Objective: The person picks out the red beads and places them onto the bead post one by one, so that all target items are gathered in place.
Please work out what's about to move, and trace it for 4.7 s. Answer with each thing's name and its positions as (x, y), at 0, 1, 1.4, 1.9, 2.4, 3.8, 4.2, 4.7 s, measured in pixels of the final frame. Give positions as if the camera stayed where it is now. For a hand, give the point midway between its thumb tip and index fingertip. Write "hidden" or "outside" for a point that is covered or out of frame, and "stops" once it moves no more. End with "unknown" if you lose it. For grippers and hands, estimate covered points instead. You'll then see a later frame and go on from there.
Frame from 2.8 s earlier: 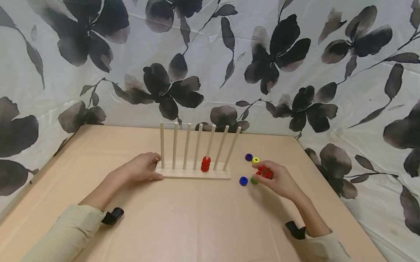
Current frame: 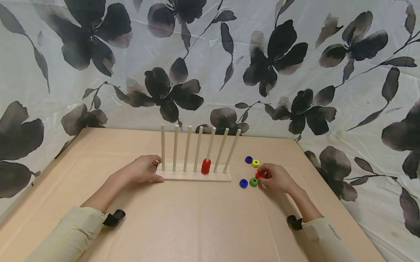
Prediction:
red bead: (259, 175) (257, 163) (255, 158) (251, 154) (248, 151) (227, 134) (221, 128) (215, 135)
right hand: (259, 178) (256, 165) (254, 160) (251, 157) (248, 154) (226, 137) (219, 130) (216, 130)

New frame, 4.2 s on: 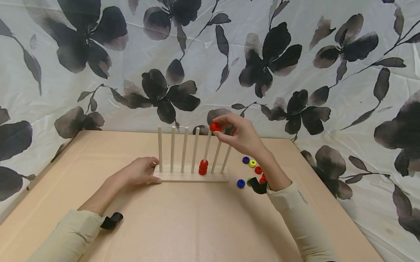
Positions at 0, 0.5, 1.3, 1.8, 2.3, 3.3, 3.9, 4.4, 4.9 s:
red bead: (215, 127) (210, 134) (206, 157) stops
right hand: (213, 129) (211, 129) (217, 135) (223, 143) (227, 152) (238, 161) (248, 162) (255, 165) (260, 169)

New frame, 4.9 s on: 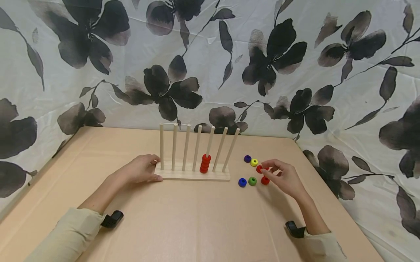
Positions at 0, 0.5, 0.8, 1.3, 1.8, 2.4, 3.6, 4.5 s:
red bead: (265, 180) (265, 180) (265, 180) (265, 180) (265, 180) (264, 181) (264, 170) (259, 160)
right hand: (262, 170) (264, 172) (266, 174) (267, 178) (266, 181) (263, 184) (262, 173) (257, 162)

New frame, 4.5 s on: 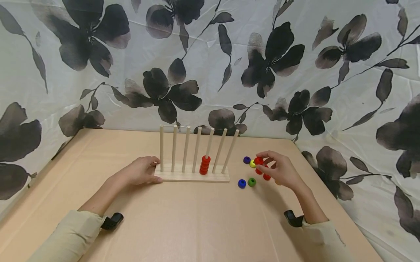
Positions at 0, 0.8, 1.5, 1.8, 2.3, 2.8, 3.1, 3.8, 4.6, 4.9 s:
red bead: (259, 161) (253, 153) (248, 147) (245, 145) (241, 142) (237, 139) (234, 138) (225, 132) (218, 128) (215, 127)
right hand: (257, 163) (251, 156) (246, 147) (244, 146) (239, 143) (235, 140) (232, 139) (224, 134) (215, 129) (212, 129)

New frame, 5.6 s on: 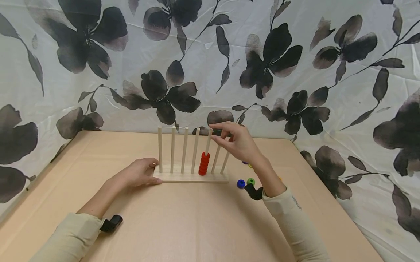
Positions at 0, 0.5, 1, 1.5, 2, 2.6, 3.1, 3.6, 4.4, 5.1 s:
right hand: (210, 133) (216, 139) (226, 146) (231, 153) (236, 157) (243, 159) (249, 157) (253, 156) (259, 167) (260, 170)

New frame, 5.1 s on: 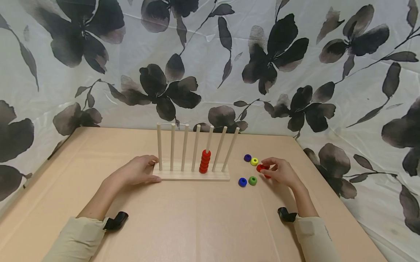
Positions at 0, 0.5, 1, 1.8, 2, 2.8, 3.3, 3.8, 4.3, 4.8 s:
red bead: (260, 168) (259, 170) (259, 171) (258, 158) (258, 152) (255, 142) (253, 136) (250, 132) (244, 129) (235, 126)
right hand: (262, 168) (259, 170) (258, 173) (257, 159) (257, 154) (255, 142) (252, 136) (249, 132) (244, 129) (234, 128)

